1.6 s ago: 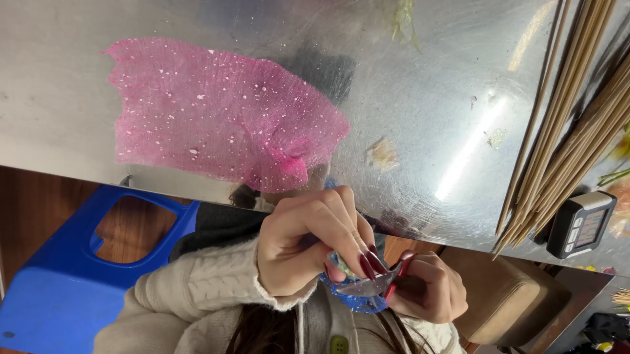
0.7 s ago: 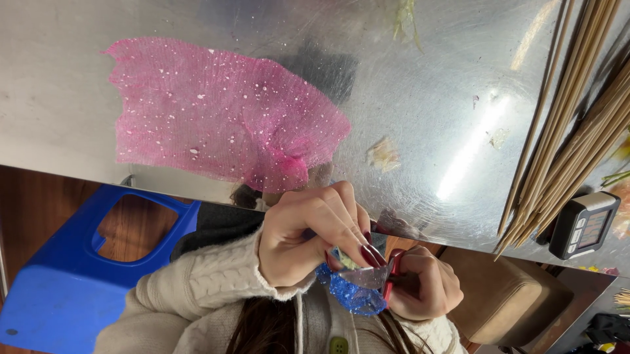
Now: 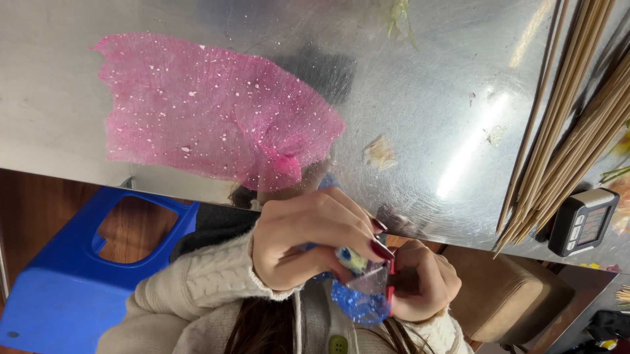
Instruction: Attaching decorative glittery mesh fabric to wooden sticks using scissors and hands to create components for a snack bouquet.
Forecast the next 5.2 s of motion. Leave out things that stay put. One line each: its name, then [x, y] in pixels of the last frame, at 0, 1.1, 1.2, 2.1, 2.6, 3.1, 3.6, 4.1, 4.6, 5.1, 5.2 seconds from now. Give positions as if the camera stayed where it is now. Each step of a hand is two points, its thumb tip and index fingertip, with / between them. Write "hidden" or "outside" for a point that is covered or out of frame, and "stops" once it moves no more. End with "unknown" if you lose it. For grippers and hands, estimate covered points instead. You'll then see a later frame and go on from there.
red-handled scissors: [380, 281] [386, 289] [386, 289] [366, 281] [365, 286] [365, 290] [364, 282] [370, 275] [520, 208] [482, 150] [488, 148]
blue glitter mesh piece: [357, 297] [349, 258] [346, 260] [349, 268] [359, 256] [363, 256] [355, 245] [340, 266] [357, 245] [378, 253] [383, 258]
strip of clear tape: [352, 260] [353, 253] [351, 259] [333, 261] [327, 261] [330, 267] [331, 262] [338, 249] [357, 198] [402, 212] [408, 216]
left hand: [347, 258]/[371, 251] [341, 261]/[385, 223] [330, 260]/[388, 225] [318, 272]/[376, 246] [318, 267]/[360, 266] [323, 267]/[360, 263] [321, 258]/[364, 260] [320, 259]/[375, 253] [367, 215]/[355, 199] [388, 209]/[397, 215] [394, 218]/[401, 215]
right hand: [374, 289]/[396, 271] [378, 292]/[403, 291] [378, 302]/[403, 290] [366, 288]/[380, 265] [383, 262]/[389, 272] [380, 275]/[381, 273] [342, 315]/[388, 287] [336, 300]/[381, 277] [485, 219]/[522, 225] [485, 203]/[505, 202] [503, 214]/[518, 198]

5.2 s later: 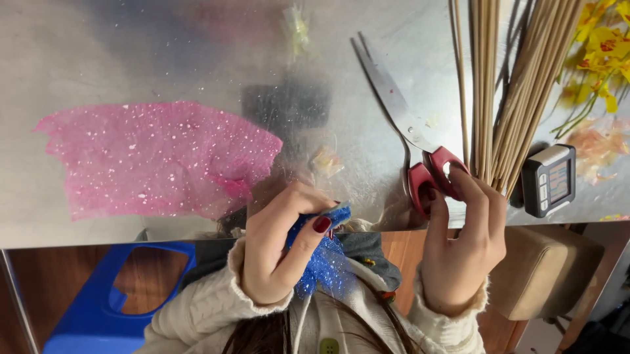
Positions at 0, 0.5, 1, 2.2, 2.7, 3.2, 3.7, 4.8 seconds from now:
blue glitter mesh piece: [321, 256] [320, 252] [314, 255] [304, 275] [305, 279] [293, 262] [293, 261] [336, 244]
strip of clear tape: [338, 213] [346, 212] [342, 215] [348, 232] [387, 219] [343, 165] [320, 164] [328, 167]
left hand: [320, 218]/[336, 214] [328, 221]/[342, 214] [323, 221]/[332, 217] [322, 227]/[345, 236] [306, 238]/[362, 212] [273, 221]/[300, 195] [269, 220]/[297, 197] [288, 245]/[254, 220]
right hand: [448, 191]/[455, 173] [357, 224]/[364, 215] [368, 223]/[356, 213] [372, 231]/[363, 228] [436, 218]/[414, 212] [361, 172]/[363, 180] [363, 190]/[337, 171] [395, 212]/[431, 185]

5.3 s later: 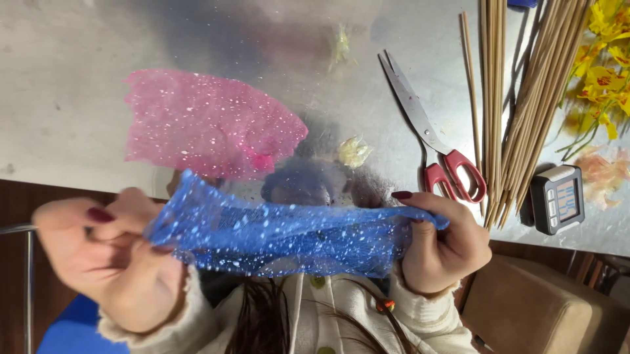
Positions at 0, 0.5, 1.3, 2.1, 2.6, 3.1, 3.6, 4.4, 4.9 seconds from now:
blue glitter mesh piece: [295, 234] [319, 238] [325, 226] [174, 60] stops
flat pink glitter mesh piece: [209, 123] [209, 123] [209, 123] [209, 123] [248, 190] [242, 196] [257, 192] [297, 220] [303, 241]
left hand: [171, 228]/[108, 219] [243, 298]/[270, 212] [162, 219]/[194, 226] [84, 128]/[70, 90] [201, 203]/[195, 198] [125, 191]/[151, 194] [200, 190]/[158, 161] [305, 230]/[298, 179] [253, 246]/[244, 235]
right hand: [423, 215]/[420, 196] [400, 220]/[384, 207] [483, 192]/[461, 196] [303, 143]/[272, 121] [302, 202]/[293, 206] [350, 194]/[348, 168] [356, 189]/[352, 180] [328, 222]/[306, 227] [358, 211]/[337, 212]

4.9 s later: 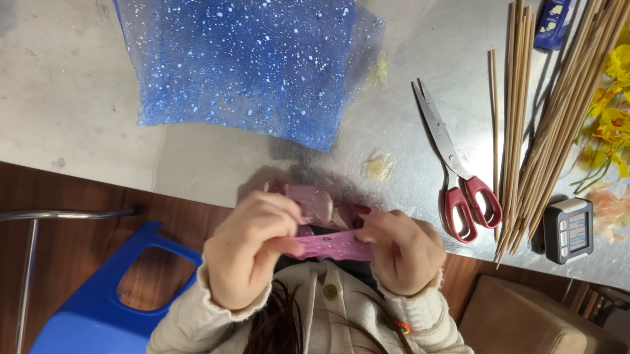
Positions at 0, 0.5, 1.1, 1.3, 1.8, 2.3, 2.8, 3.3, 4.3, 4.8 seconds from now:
blue glitter mesh piece: [246, 67] [246, 67] [140, 66] [133, 63] stops
flat pink glitter mesh piece: [333, 244] [356, 213] [274, 190] [286, 131] [278, 114] stops
crumpled wad of clear tape: [378, 166] [378, 166] [378, 166] [378, 166] [378, 171] [370, 93] [385, 72] [387, 64] stops
left hand: [300, 247]/[289, 236] [306, 163]/[289, 124] [178, 161]/[144, 103] [281, 199]/[293, 164] [302, 158]/[305, 109] [331, 196]/[311, 128] [364, 277]/[419, 237] unknown
right hand: [385, 219]/[366, 219] [430, 199]/[409, 191] [300, 185]/[295, 180] [291, 143]/[299, 124] [401, 173]/[401, 158] [419, 96]/[405, 78] [442, 83]/[441, 47] unknown

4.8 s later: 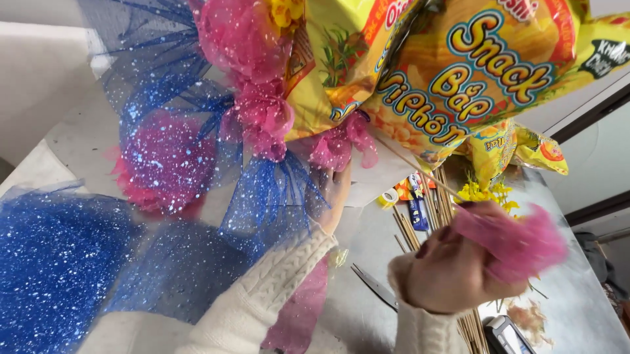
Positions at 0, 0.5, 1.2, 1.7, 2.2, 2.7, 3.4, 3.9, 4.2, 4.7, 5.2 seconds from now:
gathered pink mesh flower: [517, 241] outside [475, 291] [389, 284] [402, 300] [404, 305] [413, 305] [418, 309] [422, 309] [425, 326] [401, 321]
wooden stick: [418, 169] outside [404, 307] hidden hidden hidden hidden hidden hidden hidden hidden
left hand: [333, 163]/[346, 146] [346, 178]/[346, 151] [371, 309]/[382, 307] [400, 282]/[424, 242] [402, 289]/[424, 258] [407, 287]/[429, 240] [407, 289]/[430, 243] [405, 288]/[415, 295] [430, 305]/[398, 311] [430, 326]/[454, 268] [396, 347]/[448, 322]
right hand: [470, 221]/[466, 223] [618, 240]/[594, 247] [423, 316]/[409, 312] [444, 284]/[455, 265] [423, 302]/[431, 293] [408, 297]/[410, 291] [408, 300]/[409, 291] [430, 302]/[436, 304] [439, 304]/[441, 303] [432, 314]/[430, 313] [448, 314]/[432, 322]

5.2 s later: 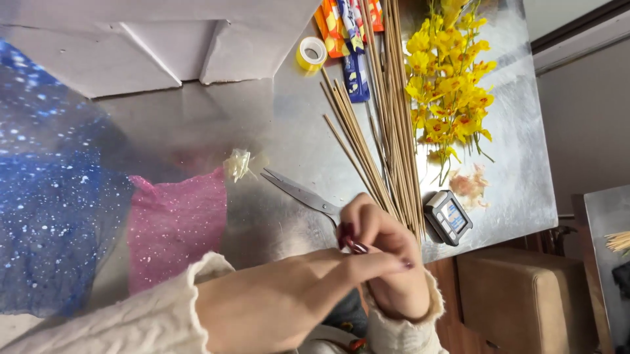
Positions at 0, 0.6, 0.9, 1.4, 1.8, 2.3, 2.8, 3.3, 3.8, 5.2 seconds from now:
red-handled scissors: [328, 207] [334, 210] [334, 206] [397, 259] [361, 289] [356, 284] [349, 282] [338, 286] [334, 283] [339, 287]
gathered pink mesh flower: [323, 253] [298, 241] [293, 237] [285, 244] [279, 250] [284, 252] [275, 252] [266, 252] [278, 255] [243, 252]
left hand: [314, 300]/[389, 262] [293, 250]/[322, 218] [290, 243]/[313, 197] [285, 259]/[304, 233] [272, 249]/[288, 209] [267, 255]/[298, 209] [268, 230]/[284, 206] [274, 252]/[271, 199] [274, 252]/[287, 210] [239, 257]/[274, 217]
right hand: [389, 257]/[366, 254] [362, 241]/[367, 222] [361, 236]/[369, 220] [386, 273]/[415, 277] [389, 283]/[387, 277] [378, 283]/[382, 274] [343, 285]/[376, 275] [326, 291]/[361, 276] [317, 283]/[356, 275] [325, 292]/[358, 278]

